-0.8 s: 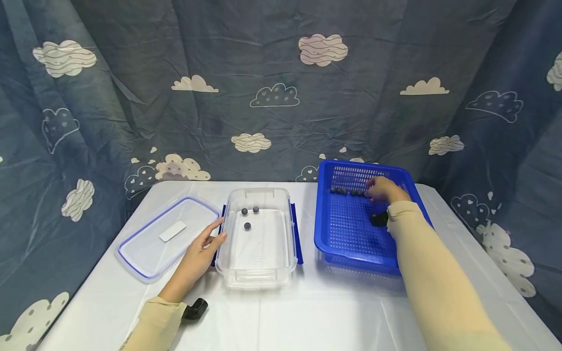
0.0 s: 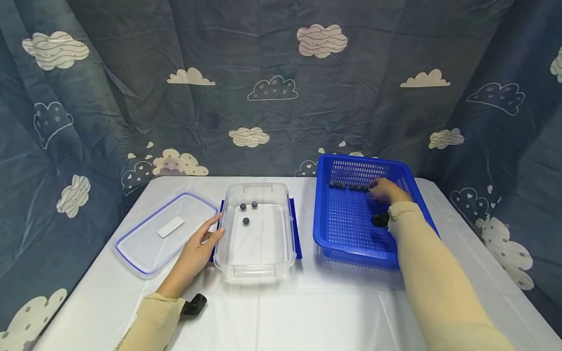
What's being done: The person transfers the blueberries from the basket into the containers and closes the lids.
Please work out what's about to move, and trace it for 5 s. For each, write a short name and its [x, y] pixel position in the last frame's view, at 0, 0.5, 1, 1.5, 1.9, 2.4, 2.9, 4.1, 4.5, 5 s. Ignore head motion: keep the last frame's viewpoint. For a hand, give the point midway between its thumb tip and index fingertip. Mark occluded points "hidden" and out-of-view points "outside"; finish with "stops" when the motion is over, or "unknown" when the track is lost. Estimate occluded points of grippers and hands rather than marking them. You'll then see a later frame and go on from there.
blueberry: [365, 188] [365, 188] [365, 188] [365, 188] [364, 188] [356, 189] [351, 187] [312, 170] [296, 174] [273, 180]
right hand: [378, 190] [377, 191] [377, 192] [377, 193] [374, 193] [366, 190] [359, 187] [320, 173] [304, 175] [281, 181]

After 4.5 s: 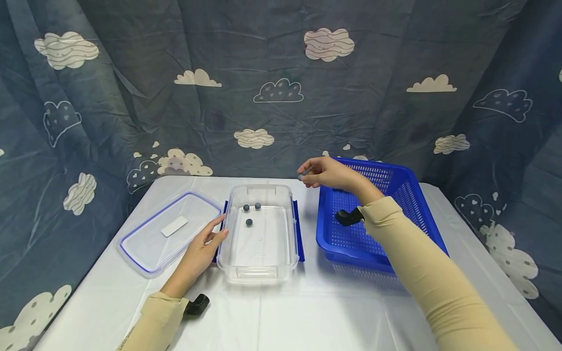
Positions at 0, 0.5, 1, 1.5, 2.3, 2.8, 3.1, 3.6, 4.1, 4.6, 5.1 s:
blueberry: [300, 176] [277, 182] [264, 194] [258, 199] [241, 213] stops
right hand: [308, 177] [285, 183] [271, 194] [266, 201] [270, 197] [278, 191] [292, 185] [318, 176] [356, 174] [381, 186] [380, 196]

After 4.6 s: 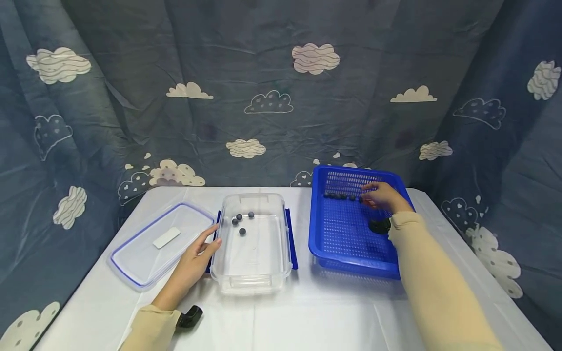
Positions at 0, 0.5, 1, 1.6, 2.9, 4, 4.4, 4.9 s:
blueberry: [361, 199] [361, 199] [360, 199] [361, 202] [354, 199] [343, 188] [336, 185] [324, 183]
right hand: [370, 192] [370, 201] [367, 202] [368, 204] [363, 201] [351, 187] [346, 185] [334, 183]

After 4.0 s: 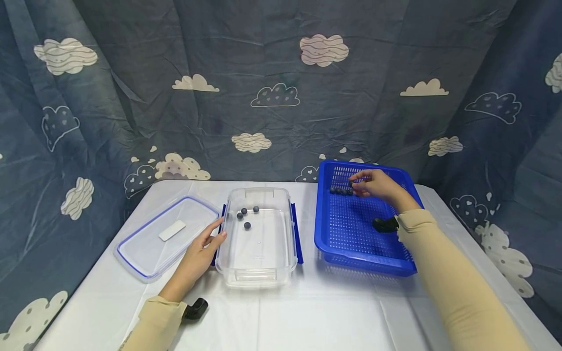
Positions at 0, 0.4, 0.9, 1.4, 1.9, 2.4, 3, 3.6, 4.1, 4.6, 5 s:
blueberry: [350, 183] [344, 179] [332, 177] [316, 177] [300, 179] [284, 182] [265, 191] [257, 206] [246, 235] stops
right hand: [358, 183] [352, 181] [340, 178] [325, 178] [309, 179] [293, 183] [276, 191] [268, 204] [262, 209] [269, 200] [276, 195]

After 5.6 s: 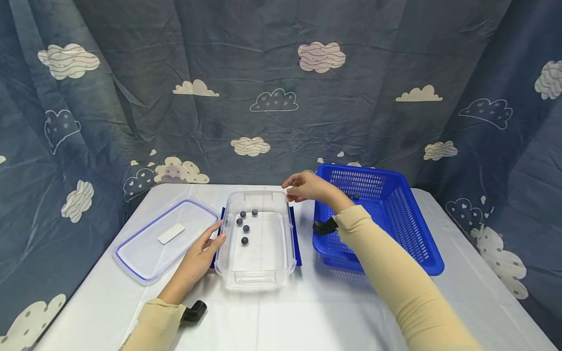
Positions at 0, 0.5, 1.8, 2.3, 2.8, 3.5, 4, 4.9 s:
blueberry: [356, 197] [356, 197] [356, 197] [356, 196] [355, 198] [355, 200] [353, 202] [342, 192]
right hand: [293, 190] [311, 184] [364, 197] [364, 200] [364, 200] [363, 202] [361, 203] [350, 193]

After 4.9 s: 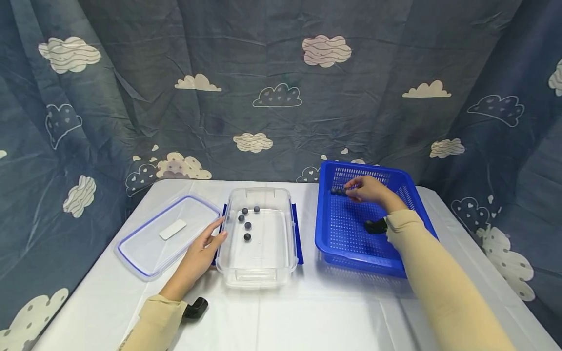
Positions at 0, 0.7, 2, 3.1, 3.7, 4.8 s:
blueberry: [345, 190] [336, 181] [286, 186] [254, 205] [247, 216] [247, 216]
right hand: [353, 191] [343, 182] [293, 187] [264, 206] [262, 208] [287, 190]

